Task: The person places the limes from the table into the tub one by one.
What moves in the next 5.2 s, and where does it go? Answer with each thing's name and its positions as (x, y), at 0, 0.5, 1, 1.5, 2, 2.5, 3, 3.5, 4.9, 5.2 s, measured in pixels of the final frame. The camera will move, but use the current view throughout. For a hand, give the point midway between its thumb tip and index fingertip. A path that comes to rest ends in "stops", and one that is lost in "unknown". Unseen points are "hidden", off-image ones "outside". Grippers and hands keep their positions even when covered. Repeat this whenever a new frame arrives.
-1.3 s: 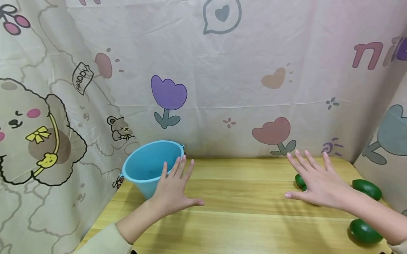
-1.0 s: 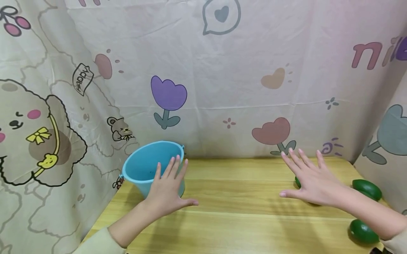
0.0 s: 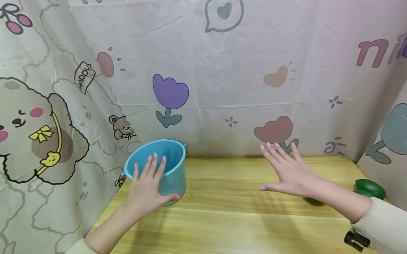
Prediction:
right hand: (258, 168) (242, 165) (230, 165) (217, 164) (207, 163) (200, 162) (188, 162) (185, 159) (176, 165) (177, 165)

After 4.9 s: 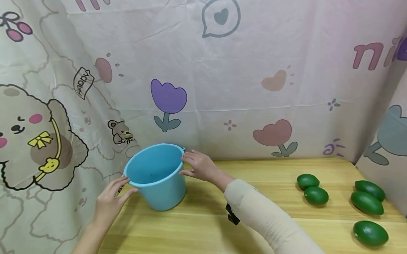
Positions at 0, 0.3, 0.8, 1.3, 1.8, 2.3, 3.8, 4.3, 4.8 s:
light blue plastic bucket: (157, 175) (157, 175) (159, 176) (164, 177) (166, 179) (169, 179) (177, 180) (182, 180) (184, 180)
left hand: (126, 187) (126, 187) (128, 188) (131, 188) (133, 190) (137, 190) (144, 191) (148, 191) (152, 191)
right hand: (176, 169) (177, 169) (178, 171) (183, 175) (185, 177) (188, 178) (197, 180) (201, 181) (204, 181)

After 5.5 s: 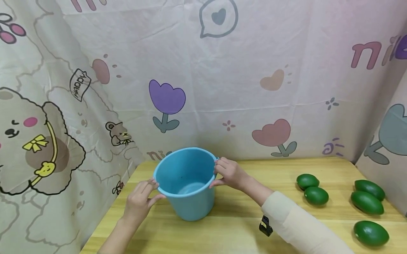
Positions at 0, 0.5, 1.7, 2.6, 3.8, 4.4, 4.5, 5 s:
light blue plastic bucket: (187, 182) (190, 183) (198, 185) (206, 186) (216, 189) (221, 189) (222, 189) (228, 191)
left hand: (155, 194) (158, 195) (167, 197) (174, 197) (184, 200) (189, 202) (191, 202) (197, 204)
right hand: (209, 183) (212, 184) (222, 187) (230, 189) (243, 194) (250, 196) (251, 196) (258, 199)

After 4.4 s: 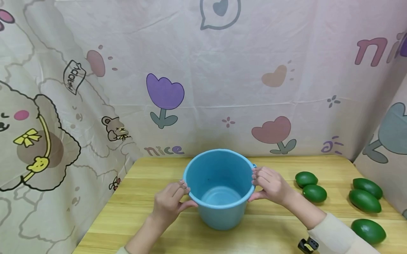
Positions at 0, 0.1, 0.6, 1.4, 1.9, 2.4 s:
light blue plastic bucket: (219, 188) (221, 188) (226, 190) (235, 193) (243, 195) (246, 197)
left hand: (187, 200) (188, 200) (195, 202) (204, 205) (210, 207) (213, 209)
right hand: (249, 195) (250, 195) (257, 198) (269, 205) (278, 208) (282, 210)

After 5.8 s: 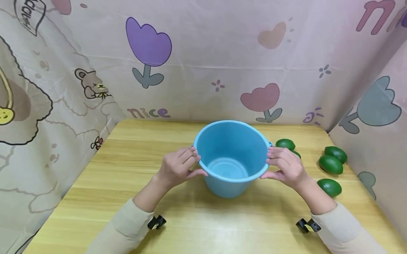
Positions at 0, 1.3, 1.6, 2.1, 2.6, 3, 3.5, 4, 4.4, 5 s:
light blue plastic bucket: (231, 157) (233, 165) stops
left hand: (199, 168) (199, 178) (199, 178) (200, 180) stops
right hand: (262, 171) (267, 184) (267, 183) (267, 184) (268, 185) (270, 186) (276, 182) (284, 180) (286, 177) (291, 175)

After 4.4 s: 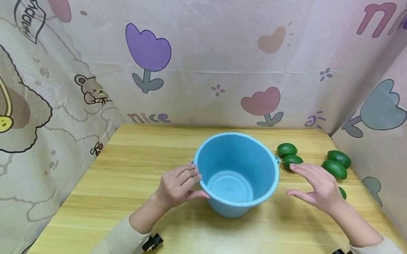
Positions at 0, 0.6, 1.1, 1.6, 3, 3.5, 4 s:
green lime: (342, 193) (342, 193) (342, 193) (342, 193) (342, 193) (342, 193) (333, 189)
right hand: (289, 184) (294, 181) (301, 180) (308, 182) (323, 193) (326, 194) (328, 191)

